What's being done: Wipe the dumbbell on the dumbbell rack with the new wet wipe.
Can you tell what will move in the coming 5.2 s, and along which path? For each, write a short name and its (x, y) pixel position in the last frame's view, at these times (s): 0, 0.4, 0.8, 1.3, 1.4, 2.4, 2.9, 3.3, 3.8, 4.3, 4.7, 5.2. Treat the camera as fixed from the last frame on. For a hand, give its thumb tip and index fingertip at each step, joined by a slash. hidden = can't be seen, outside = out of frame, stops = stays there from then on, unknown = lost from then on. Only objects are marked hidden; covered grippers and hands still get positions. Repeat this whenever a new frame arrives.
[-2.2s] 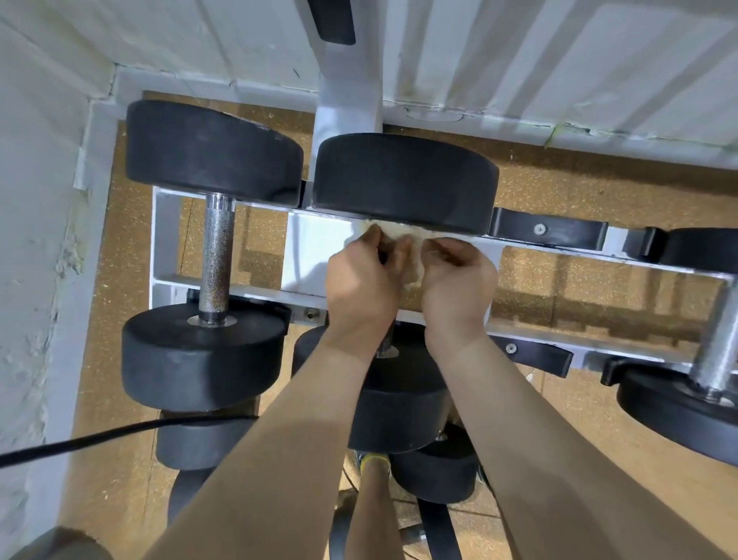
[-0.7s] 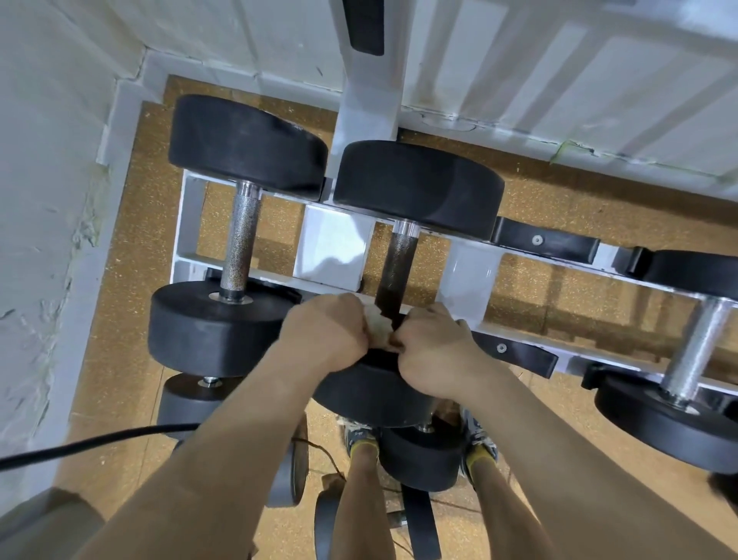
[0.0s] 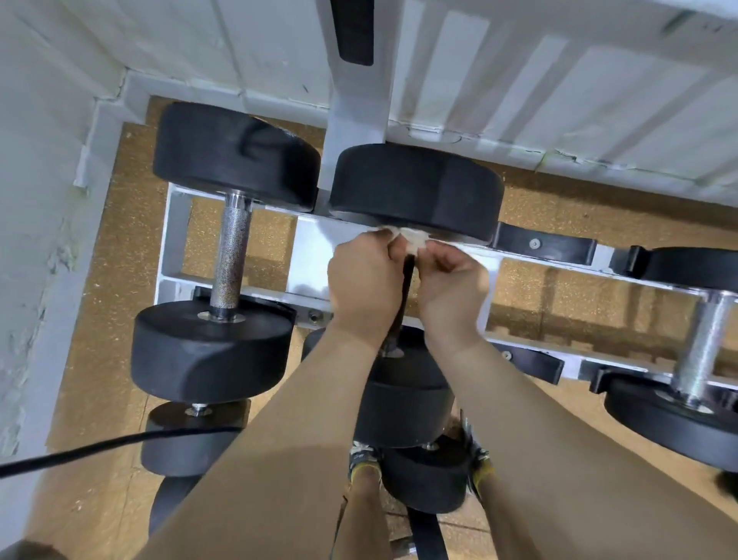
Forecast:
white wet wipe: (412, 239) (399, 319) (401, 340) outside hidden hidden outside (737, 326) (702, 311) (712, 359) (698, 356) (724, 363)
left hand: (395, 226)/(391, 253) (371, 322)/(373, 315) (385, 351)/(378, 367) outside/(721, 508) unknown
right hand: (424, 254)/(419, 248) (409, 341)/(410, 349) (395, 367)/(389, 385) outside unknown

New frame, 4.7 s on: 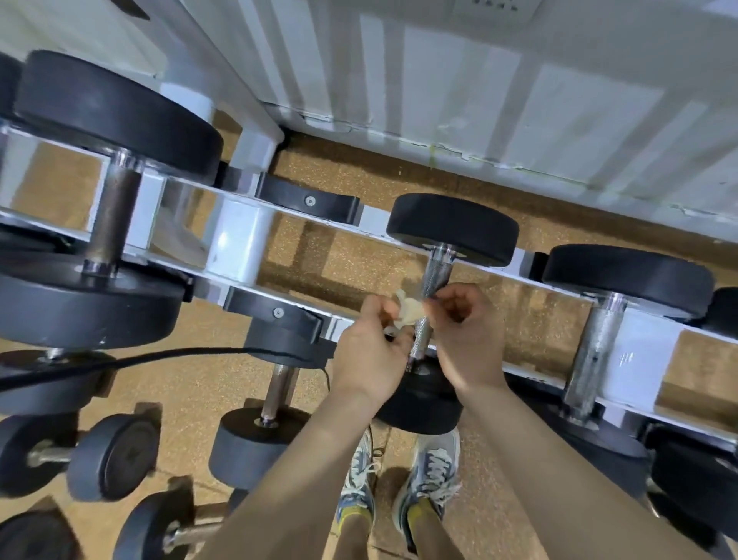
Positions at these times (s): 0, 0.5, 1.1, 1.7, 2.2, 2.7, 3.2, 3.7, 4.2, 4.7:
white wet wipe: (407, 311) (422, 316) (419, 358) (430, 355) (412, 264) (393, 332) (420, 271) (422, 276) (423, 280) (419, 323)
left hand: (403, 326)/(403, 309) (387, 313)/(392, 303) (379, 352)/(390, 331) (371, 346)/(388, 329) (377, 353)/(381, 325) (377, 355)/(375, 318) (375, 354)/(375, 317) (388, 334)/(392, 308) (380, 332)/(397, 323) (377, 330)/(392, 319)
right hand: (424, 298)/(433, 300) (453, 332)/(445, 338) (431, 363)/(431, 373) (424, 369)/(419, 378) (439, 309)/(413, 287) (427, 366)/(395, 362) (452, 277)/(448, 275) (445, 264)/(445, 268) (440, 296)/(428, 286) (431, 328)/(419, 314)

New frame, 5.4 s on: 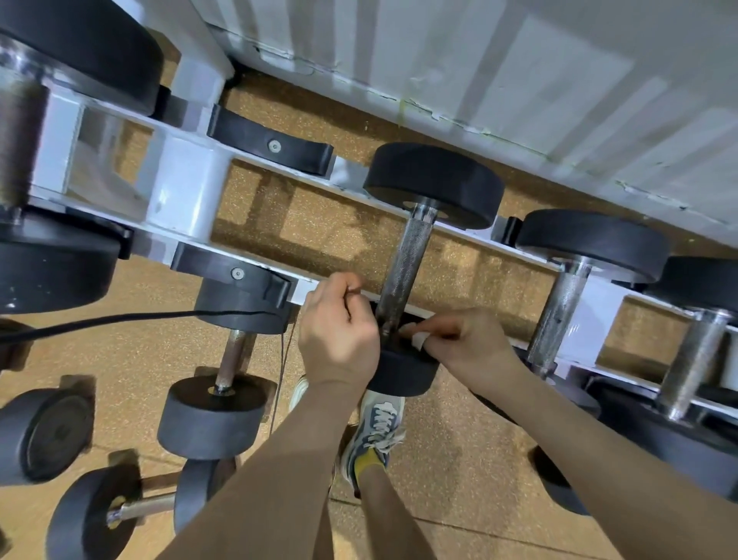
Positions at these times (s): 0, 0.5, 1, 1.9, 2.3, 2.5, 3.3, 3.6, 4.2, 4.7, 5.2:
white wet wipe: (420, 339) (397, 334) (388, 333) (443, 272) (401, 262) (419, 213) (435, 219) (412, 263) (382, 315) (386, 324) (407, 323)
left hand: (352, 293)/(364, 284) (349, 296)/(364, 286) (351, 293)/(375, 291) (358, 311)/(373, 305) (382, 271)/(395, 259) (399, 229)/(412, 227) (426, 225)/(423, 217) (399, 265)/(413, 265) (370, 306)/(374, 307) (373, 316)/(353, 332) (389, 323)/(396, 326)
right hand: (415, 335)/(396, 330) (409, 338)/(387, 323) (390, 325)/(377, 324) (442, 275)/(438, 266) (410, 271)/(409, 261) (427, 226)/(431, 216) (437, 237)/(443, 222) (416, 275)/(412, 264) (400, 319)/(391, 314) (428, 317)/(417, 312) (420, 336)/(408, 365)

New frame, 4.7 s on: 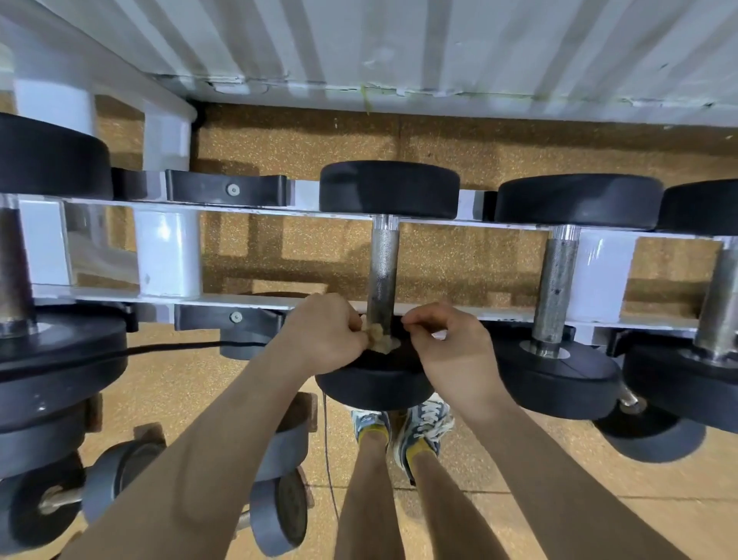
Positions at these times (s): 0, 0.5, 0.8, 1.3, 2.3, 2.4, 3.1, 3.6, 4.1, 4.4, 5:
white wet wipe: (377, 337) (394, 334) (386, 336) (379, 338) (363, 299) (363, 294) (383, 270) (388, 239) (388, 230) (388, 241) (364, 329)
left hand: (363, 333)/(346, 353) (377, 339)/(389, 337) (367, 343)/(379, 333) (353, 328)/(362, 326) (346, 266)/(359, 267) (349, 259)/(364, 257) (383, 268)/(382, 257) (374, 232)/(374, 229) (388, 232)/(384, 227) (377, 245)/(377, 245) (355, 329)/(366, 339)
right hand: (415, 323)/(401, 322) (409, 345)/(402, 378) (386, 339)/(416, 373) (388, 334)/(396, 355) (362, 295)/(369, 273) (357, 314)/(360, 299) (394, 270)/(402, 256) (394, 230)/(393, 220) (405, 232)/(399, 223) (401, 243)/(394, 251) (361, 338)/(359, 346)

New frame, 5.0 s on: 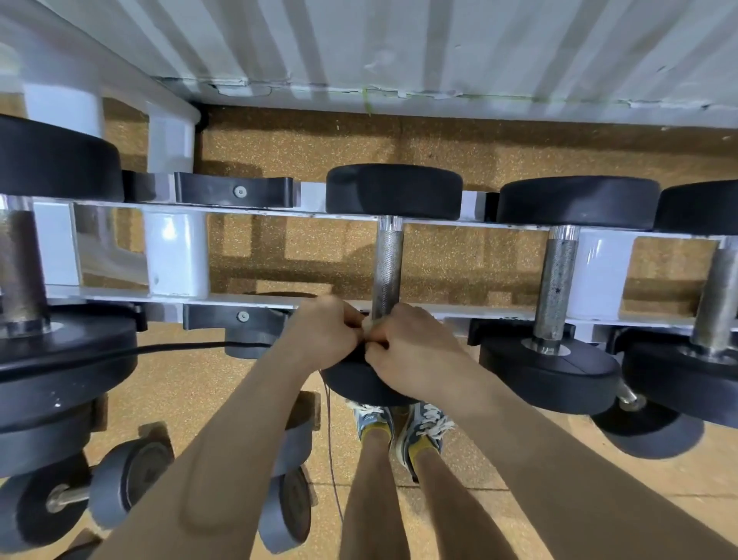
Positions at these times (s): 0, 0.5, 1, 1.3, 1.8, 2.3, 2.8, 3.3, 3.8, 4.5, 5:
white wet wipe: (369, 327) (393, 334) (401, 333) (382, 332) (359, 318) (378, 322) (394, 245) (391, 299) (444, 332) (553, 401) (598, 345)
left hand: (360, 327)/(371, 337) (379, 342)/(393, 345) (392, 349)/(394, 353) (378, 349)/(385, 349) (348, 317)/(346, 331) (366, 308)/(373, 316) (380, 232)/(378, 242) (374, 285)/(372, 295) (398, 332)/(395, 338) (536, 386)/(563, 391) (586, 328)/(581, 333)
right hand: (367, 336)/(364, 344) (401, 336)/(393, 343) (406, 338)/(407, 326) (390, 330)/(392, 354) (341, 358)/(344, 352) (382, 334)/(384, 332) (401, 263)/(399, 262) (408, 301)/(395, 299) (432, 346)/(423, 366) (569, 390)/(577, 391) (623, 322)/(621, 328)

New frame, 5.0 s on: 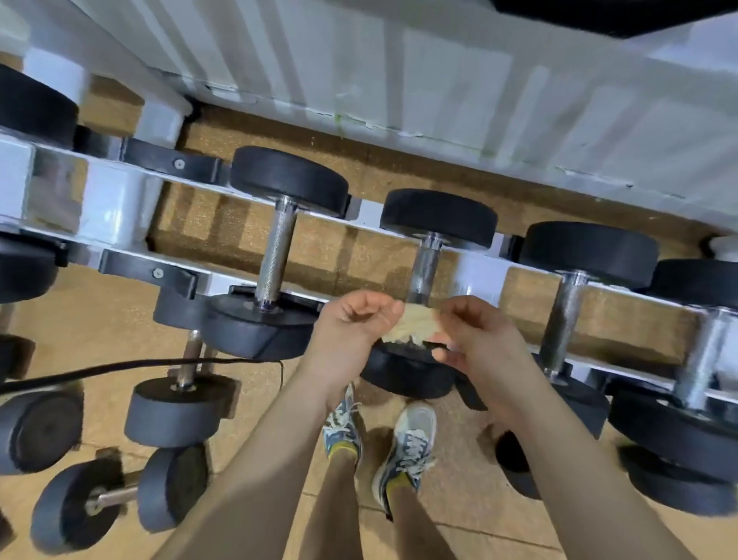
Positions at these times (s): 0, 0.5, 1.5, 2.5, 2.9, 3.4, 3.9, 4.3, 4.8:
white wet wipe: (413, 323) (427, 306) (430, 239) (397, 328) (399, 327) (386, 324) (405, 321) (420, 307) (411, 301)
left hand: (402, 306)/(400, 311) (414, 300)/(410, 299) (428, 239)/(425, 242) (422, 374)/(378, 337) (437, 380)/(369, 325) (428, 380)/(368, 318) (431, 381)/(373, 347) (434, 376)/(363, 338) (440, 378)/(346, 325)
right hand: (439, 310)/(433, 312) (441, 303)/(439, 293) (439, 246)/(439, 245) (425, 356)/(392, 342) (430, 381)/(396, 347) (419, 372)/(387, 349) (424, 324)/(422, 319) (417, 291)/(429, 289) (419, 315)/(403, 315)

